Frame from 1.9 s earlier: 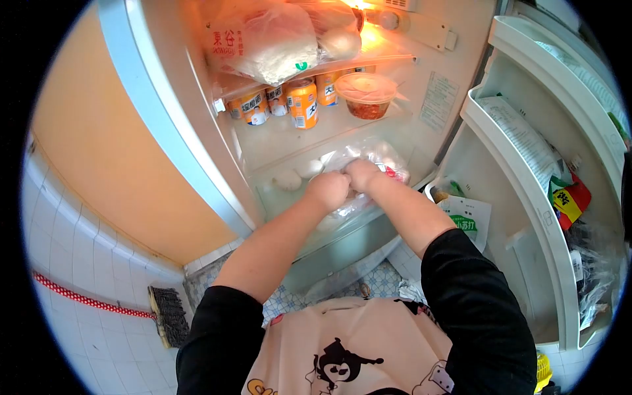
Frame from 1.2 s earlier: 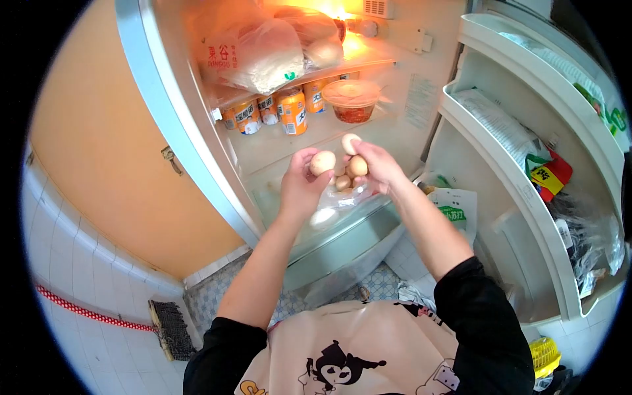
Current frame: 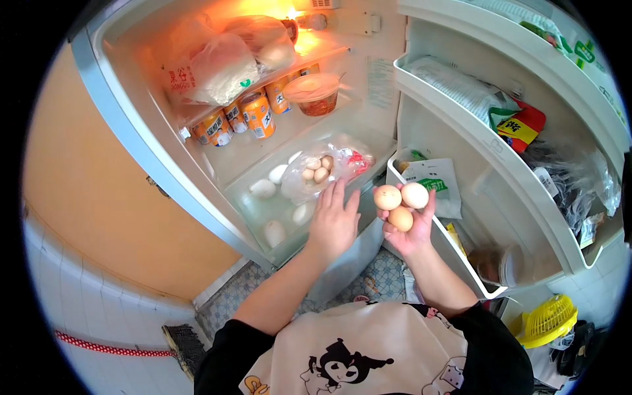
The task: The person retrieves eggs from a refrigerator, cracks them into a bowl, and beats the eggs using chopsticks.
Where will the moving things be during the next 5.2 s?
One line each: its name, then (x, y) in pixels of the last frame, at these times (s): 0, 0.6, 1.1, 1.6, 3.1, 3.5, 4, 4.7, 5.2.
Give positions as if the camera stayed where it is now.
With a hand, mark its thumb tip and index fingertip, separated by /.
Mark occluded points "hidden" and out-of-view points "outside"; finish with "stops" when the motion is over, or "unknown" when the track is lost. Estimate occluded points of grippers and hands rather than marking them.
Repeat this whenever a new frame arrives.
speckled tan egg: (387, 197) (368, 191) (352, 175) (361, 170) (410, 204) (405, 224) (439, 294) outside outside
pale cream egg: (415, 196) (396, 187) (378, 171) (386, 166) (439, 204) (436, 220) (476, 289) outside outside
brown egg: (400, 218) (383, 212) (367, 192) (375, 188) (422, 228) (419, 247) (452, 315) outside outside
light beige egg: hidden hidden hidden hidden (353, 201) (317, 166) (416, 245) (392, 307) (253, 358)
refrigerator door: (499, 146) (499, 146) (499, 146) (499, 146) (499, 146) (499, 146) (519, 179) (565, 321) (281, 307)
clear plastic egg bag with red print: (326, 168) (326, 167) (335, 164) (339, 161) (316, 160) hidden hidden hidden hidden
clear plastic fridge drawer: (301, 190) (301, 190) (301, 190) (301, 190) (304, 183) (292, 159) (293, 173) (293, 173) hidden
left hand: (353, 213)/(354, 187) (356, 212)/(335, 188) (321, 171)/(318, 172) (320, 166)/(315, 161) (356, 209)/(348, 194) (325, 173)/(314, 166) (421, 263)/(422, 237) (401, 324)/(401, 295) (265, 365)/(256, 340)
right hand: (435, 188)/(399, 185) (416, 180)/(378, 178) (397, 163)/(361, 161) (406, 159)/(370, 158) (459, 198)/(422, 192) (457, 210)/(419, 210) (502, 276)/(463, 276) (445, 394)/outside (377, 380)/outside

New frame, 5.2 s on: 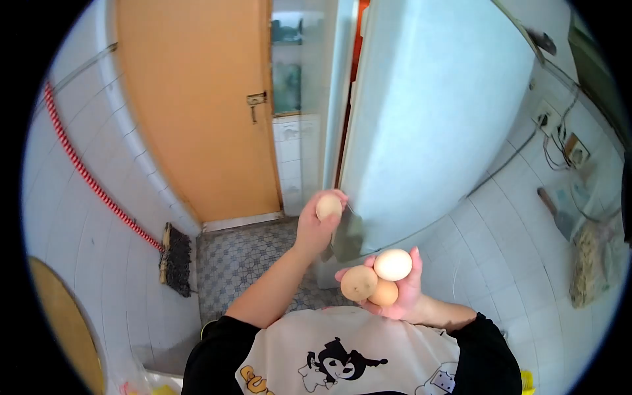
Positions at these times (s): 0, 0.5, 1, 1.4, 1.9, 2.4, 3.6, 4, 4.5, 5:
speckled tan egg: (358, 282) (374, 248) (280, 323) outside outside hidden outside outside outside hidden
pale cream egg: (393, 265) (395, 227) (289, 291) outside outside hidden outside outside outside hidden
brown egg: (383, 292) (394, 255) (308, 311) outside outside outside outside outside outside hidden
light beige egg: (329, 207) (317, 183) (253, 354) outside outside hidden hidden hidden hidden outside
left hand: (339, 212)/(338, 198) (332, 181)/(325, 172) (249, 355)/(253, 338) outside outside unknown
right hand: (418, 244)/(365, 261) (407, 208)/(374, 228) (290, 270)/(273, 300) outside outside unknown

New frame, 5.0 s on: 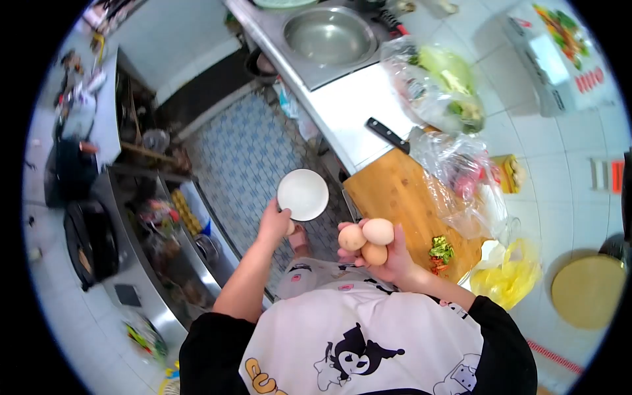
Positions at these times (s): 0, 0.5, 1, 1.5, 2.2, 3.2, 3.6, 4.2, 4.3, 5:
speckled tan egg: (352, 237) (413, 193) (404, 171) (400, 148) (441, 180) (447, 185) stops
pale cream egg: (378, 231) (437, 193) (427, 172) (418, 146) (456, 178) (445, 187) (420, 109) (405, 86) stops
brown egg: (374, 253) (431, 213) (418, 188) (407, 160) (445, 189) (432, 199) (409, 126) (398, 103) (399, 102) (389, 101)
light beige egg: (289, 227) (324, 119) (339, 103) (363, 123) (402, 160) (412, 150) (400, 59) (386, 66) (387, 69) (390, 74)
white bowl with dark rim: (303, 195) (357, 92) (375, 89) stops
left hand: (288, 209)/(282, 196) (333, 103)/(332, 101) (351, 91)/(351, 92) (382, 102)/(386, 101) (424, 165)/(421, 167) (409, 157)/(418, 147) (398, 76)/(405, 52) (386, 55)/(393, 63) (386, 57)/(393, 67) (382, 78)/(390, 71)
right hand: (403, 219)/(357, 224) (449, 190)/(426, 184) (437, 173)/(417, 164) (430, 147)/(411, 140) (466, 179)/(451, 174) (449, 189)/(446, 182) (424, 110)/(423, 106) (409, 86)/(410, 83) (406, 84)/(408, 79) (389, 79)/(397, 76)

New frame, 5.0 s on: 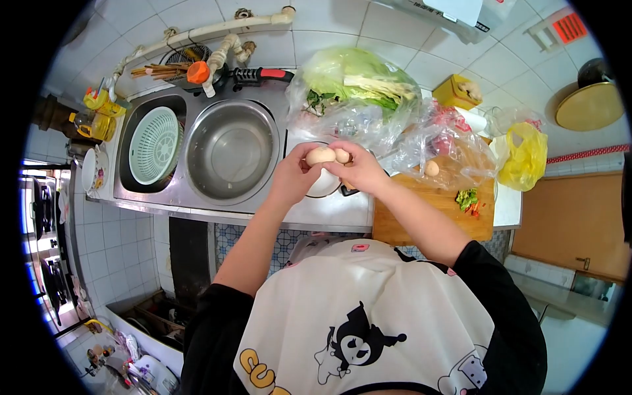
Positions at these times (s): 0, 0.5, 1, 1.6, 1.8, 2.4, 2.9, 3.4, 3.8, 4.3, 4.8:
pale cream egg: (341, 155) (342, 149) (343, 150) (342, 149) (341, 150) (341, 146) (342, 147) (342, 147) (343, 147) (352, 154) (296, 158)
light beige egg: (321, 156) (322, 160) (323, 161) (322, 161) (322, 160) (319, 159) (318, 160) (316, 159) (313, 156) (330, 104) (330, 104)
left hand: (321, 167)/(316, 149) (320, 168)/(316, 152) (319, 170)/(317, 151) (318, 171)/(317, 150) (316, 170)/(317, 151) (306, 171)/(314, 151) (304, 176)/(312, 157) (303, 175)/(307, 155) (304, 167)/(304, 154) (315, 127)/(309, 111) (303, 164)/(291, 141)
right hand: (328, 166)/(327, 150) (327, 167)/(332, 151) (328, 169)/(331, 150) (328, 169)/(330, 149) (326, 170)/(328, 149) (328, 173)/(327, 150) (334, 175)/(328, 153) (333, 175)/(327, 154) (328, 164)/(329, 143) (350, 164)/(361, 134) (340, 168)/(341, 143)

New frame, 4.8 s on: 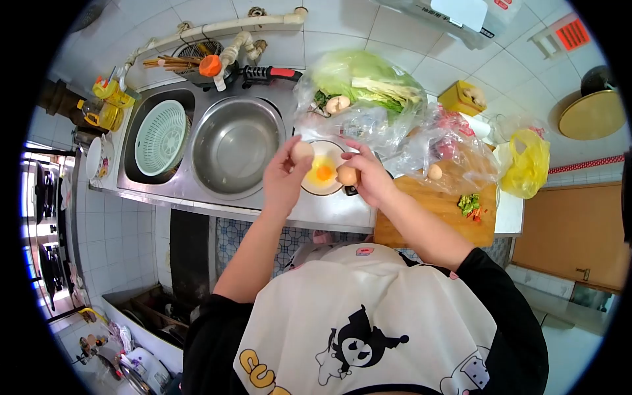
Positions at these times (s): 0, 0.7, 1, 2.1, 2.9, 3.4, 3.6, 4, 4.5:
speckled tan egg: (434, 172) (434, 172) (436, 171) (345, 157) (336, 168) (330, 155) (330, 156) (326, 156) (324, 158)
pale cream egg: (302, 154) (367, 190) (387, 196) (319, 151) (312, 163) (310, 162) (312, 163) (310, 163) (302, 166)
brown egg: (347, 175) (430, 195) (419, 193) (358, 178) (358, 176) (348, 162) (347, 163) (341, 165) hidden
left hand: (309, 159)/(298, 137) (369, 200)/(367, 176) (390, 206)/(390, 184) (324, 159)/(312, 137) (323, 169)/(328, 155) (325, 163)/(322, 150) (326, 165)/(321, 150) (324, 166)/(318, 151) (310, 168)/(316, 149)
right hand: (345, 165)/(347, 142) (422, 197)/(434, 183) (444, 176)/(448, 163) (352, 154)/(341, 155) (339, 159)/(335, 168) (331, 165)/(331, 146) (331, 166)/(332, 146) (328, 169)/(329, 147) (344, 171)/(331, 148)

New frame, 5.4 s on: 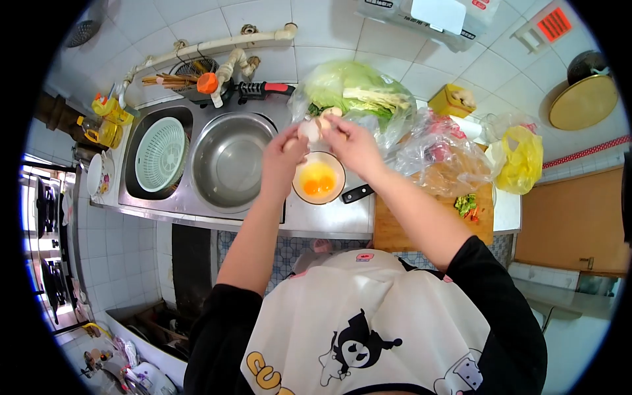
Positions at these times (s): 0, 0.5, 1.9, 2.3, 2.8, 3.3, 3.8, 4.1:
speckled tan egg: (315, 127) (331, 116) stops
pale cream egg: (290, 145) hidden (285, 184) (314, 161) (315, 167) (318, 169) stops
brown egg: hidden (355, 178) hidden (337, 162) (333, 173) (333, 174) (351, 174) (349, 168)
left hand: (306, 138)/(302, 128) (305, 122)/(305, 119) (285, 184)/(281, 175) (313, 166)/(313, 156) (313, 176)/(314, 157) (309, 181)/(317, 157) (312, 185)/(316, 163) (322, 184)/(319, 165)
right hand: (325, 136)/(329, 119) (346, 158)/(342, 154) (332, 181)/(328, 173) (321, 168)/(316, 150) (322, 177)/(316, 159) (341, 178)/(326, 164) (338, 177)/(338, 161) (331, 168)/(333, 166)

